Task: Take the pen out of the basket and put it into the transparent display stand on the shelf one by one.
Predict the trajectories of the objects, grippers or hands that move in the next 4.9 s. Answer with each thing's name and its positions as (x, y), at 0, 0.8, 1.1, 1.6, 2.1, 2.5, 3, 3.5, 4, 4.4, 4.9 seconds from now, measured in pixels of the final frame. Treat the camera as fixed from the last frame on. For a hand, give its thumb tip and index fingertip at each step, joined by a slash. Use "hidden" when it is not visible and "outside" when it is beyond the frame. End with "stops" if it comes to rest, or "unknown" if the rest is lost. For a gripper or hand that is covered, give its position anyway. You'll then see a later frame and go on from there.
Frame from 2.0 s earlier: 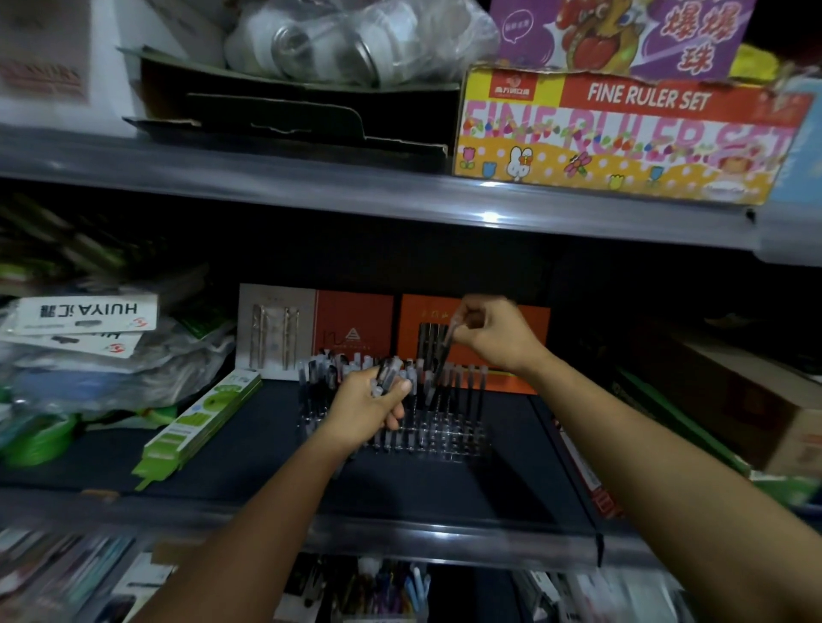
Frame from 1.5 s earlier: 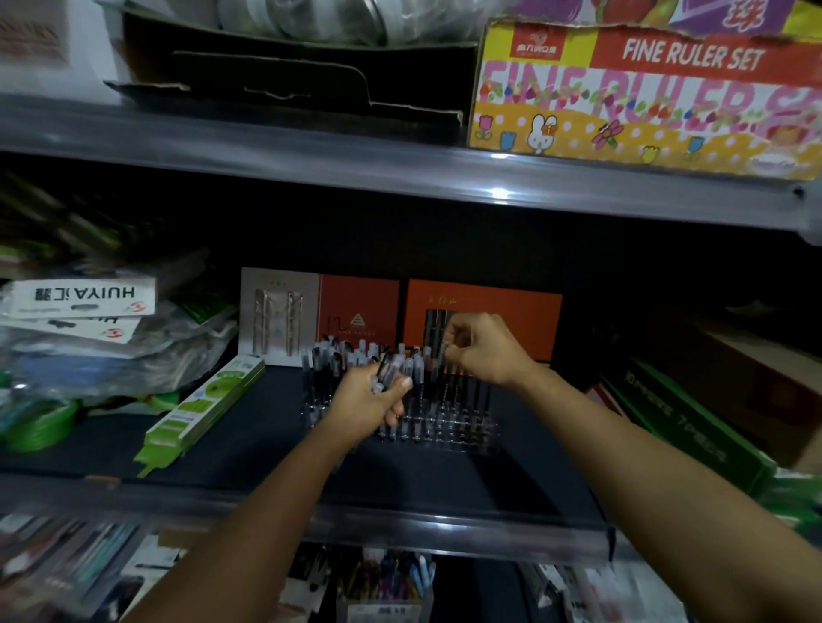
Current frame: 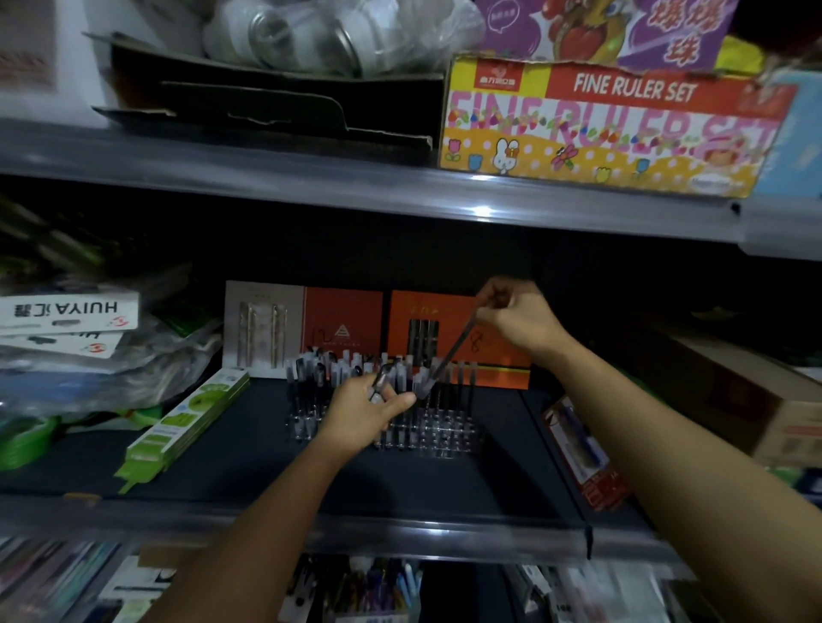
bunch of black pens: (381, 383) (384, 383) (385, 385) (399, 383) (396, 387) (383, 382) (391, 381) (394, 392) (392, 397) stops
black gel pen: (450, 355) (440, 386) (435, 393) hidden hidden hidden hidden hidden hidden hidden hidden
black gel pen: hidden hidden hidden hidden (431, 358) (447, 367) (437, 380) (437, 382) (437, 393) stops
left hand: (409, 394)/(390, 406) (401, 385)/(402, 394) (404, 386)/(409, 393) (420, 388)/(425, 393) (417, 388)/(424, 392) (397, 382)/(404, 392) (422, 395)/(412, 397) (403, 414)/(420, 397) (404, 401)/(413, 398) (405, 394)/(412, 402) (406, 394)/(412, 401)
right hand: (477, 317)/(476, 311) (446, 362)/(435, 361) (444, 374)/(432, 372) (411, 372)/(406, 364) (449, 332)/(457, 330) (463, 334)/(470, 331) (446, 355)/(444, 353) (444, 358)/(444, 357) (433, 367)/(436, 368) (432, 374)/(438, 372) (434, 375)/(432, 378)

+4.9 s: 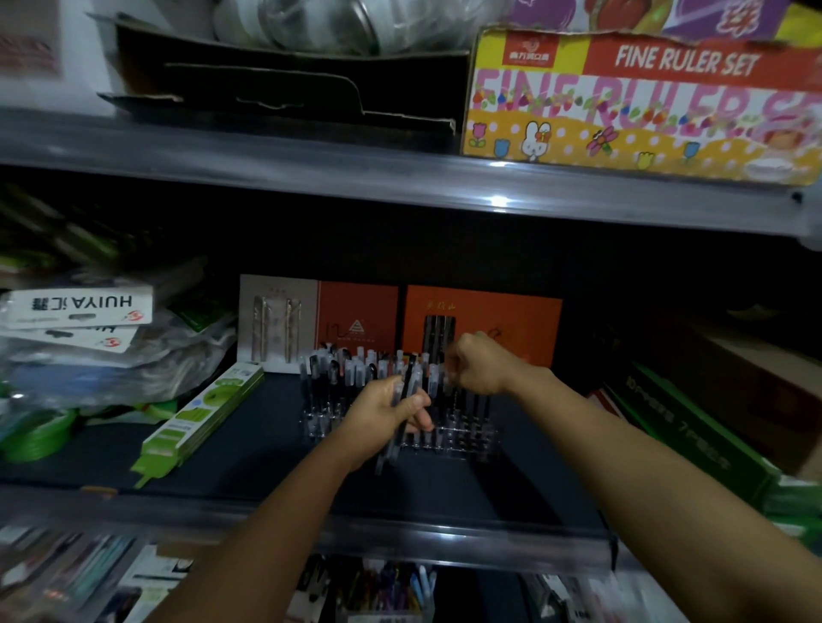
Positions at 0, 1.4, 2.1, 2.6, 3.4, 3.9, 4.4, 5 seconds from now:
bunch of black pens: (405, 396) (420, 379) (423, 390) (417, 395) (428, 389) hidden hidden hidden
black gel pen: hidden (484, 365) (459, 379) (458, 388) hidden hidden hidden hidden
black gel pen: hidden hidden hidden hidden hidden (477, 370) (466, 388) (466, 385)
left hand: (422, 395)/(429, 402) (427, 388)/(430, 395) (426, 402)/(424, 417) (423, 402)/(418, 415) (443, 392)/(452, 393) (434, 391)/(440, 397) (414, 398)/(429, 400) (422, 406)/(433, 413)
right hand: (451, 374)/(450, 377) (489, 336)/(494, 335) (465, 353)/(468, 350) (458, 363)/(460, 365) (438, 375)/(434, 373) (503, 331)/(507, 341) (472, 351)/(481, 362) (473, 351)/(479, 362)

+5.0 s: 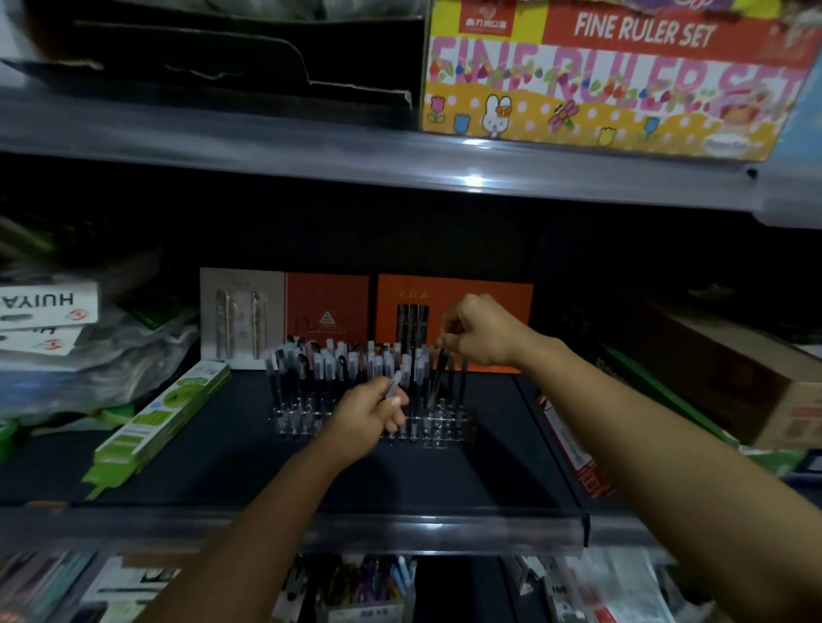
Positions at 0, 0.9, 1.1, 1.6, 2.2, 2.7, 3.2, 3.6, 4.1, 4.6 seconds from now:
black gel pen: (438, 374) (429, 395) hidden hidden hidden hidden hidden hidden hidden hidden
black gel pen: (392, 387) (387, 393) (394, 386) (444, 368) (449, 366) (446, 379) hidden hidden hidden hidden
left hand: (394, 396)/(406, 404) (393, 401)/(401, 408) (397, 398)/(406, 405) (407, 399)/(414, 393) (392, 419)/(396, 427) (392, 419)/(396, 429) (376, 405)/(384, 409) (306, 434)/(308, 437) outside outside
right hand: (445, 338)/(450, 350) (420, 378)/(422, 368) (407, 366)/(408, 361) (465, 343)/(458, 350) (463, 334)/(454, 335) (450, 359)/(447, 356) (444, 360)/(438, 356) (363, 428)/(356, 422) outside outside

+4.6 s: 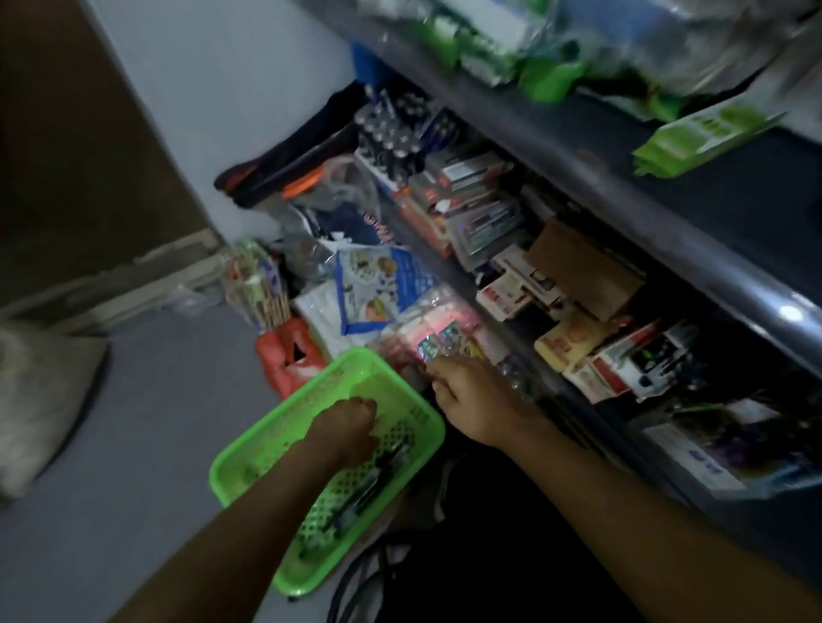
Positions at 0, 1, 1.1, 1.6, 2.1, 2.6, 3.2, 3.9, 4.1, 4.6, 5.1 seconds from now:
bunch of black pens: (358, 497) (360, 466) (361, 464) (362, 451) (402, 376) (779, 181) hidden outside outside outside outside
left hand: (378, 437)/(370, 411) (373, 468)/(366, 448) (373, 466)/(366, 451) (381, 443)/(373, 451) (400, 394)/(400, 378) (740, 218)/(709, 213) unknown
right hand: (438, 381)/(434, 378) (415, 405)/(411, 402) (415, 405)/(411, 401) (419, 410)/(412, 406) (450, 382)/(441, 377) outside/(814, 200) unknown

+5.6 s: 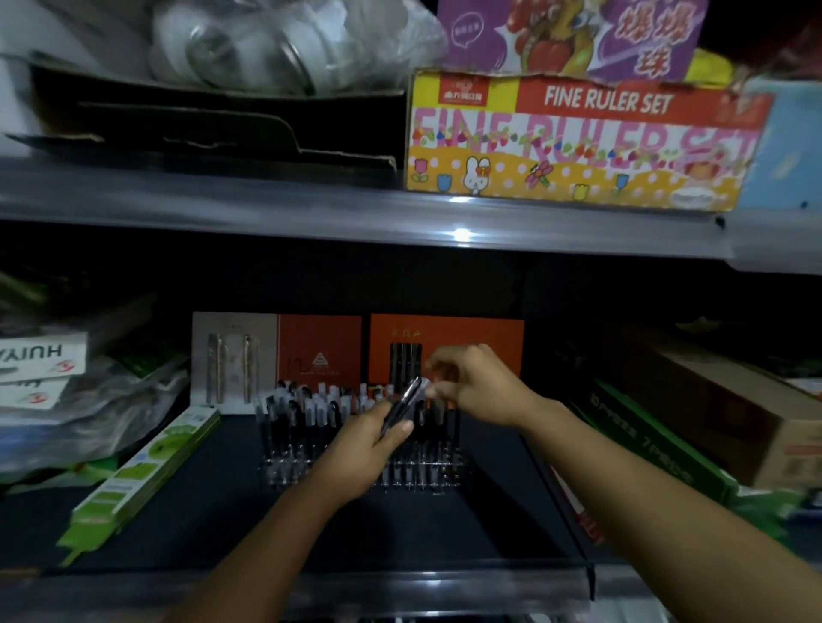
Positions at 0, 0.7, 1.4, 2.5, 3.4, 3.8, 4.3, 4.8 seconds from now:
bunch of black pens: (402, 406) (418, 411) (423, 402) (414, 428) (411, 431) (423, 427) (409, 425) (409, 428)
black gel pen: hidden (453, 401) (467, 407) (455, 411) (450, 430) hidden hidden hidden
black gel pen: hidden hidden hidden hidden hidden hidden (473, 383) (461, 415)
left hand: (412, 418)/(416, 413) (431, 425)/(432, 416) (433, 411)/(432, 426) (423, 439)/(435, 439) (416, 449)/(427, 447) (432, 441)/(445, 438) (413, 445)/(425, 442) (414, 444)/(418, 451)
right hand: (422, 390)/(422, 375) (484, 376)/(493, 377) (486, 381)/(478, 386) (457, 384)/(461, 386) (442, 403)/(433, 382) (446, 404)/(445, 399) (508, 337)/(505, 333) (473, 374)/(471, 372)

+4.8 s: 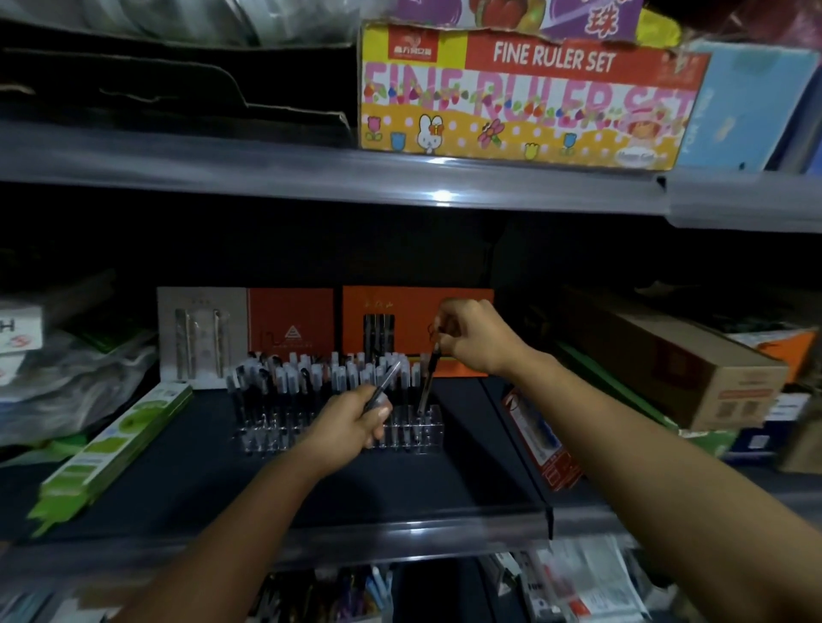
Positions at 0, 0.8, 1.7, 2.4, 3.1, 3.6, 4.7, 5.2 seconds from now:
black gel pen: hidden hidden (460, 338) (436, 376) (427, 388) hidden hidden hidden
black gel pen: hidden hidden hidden (395, 395) (390, 393) (404, 378) (444, 380) (434, 395)
left hand: (384, 405)/(389, 412) (383, 406)/(386, 413) (396, 396)/(394, 408) (398, 398)/(405, 405) (396, 396)/(400, 405) (411, 382)/(417, 394) (377, 431)/(380, 439) (360, 437)/(360, 448)
right hand: (441, 337)/(439, 335) (417, 368)/(408, 361) (487, 290)/(484, 295) (448, 348)/(447, 352) (432, 369)/(426, 370) (412, 364)/(412, 363) (449, 352)/(455, 352) (443, 375)/(439, 377)

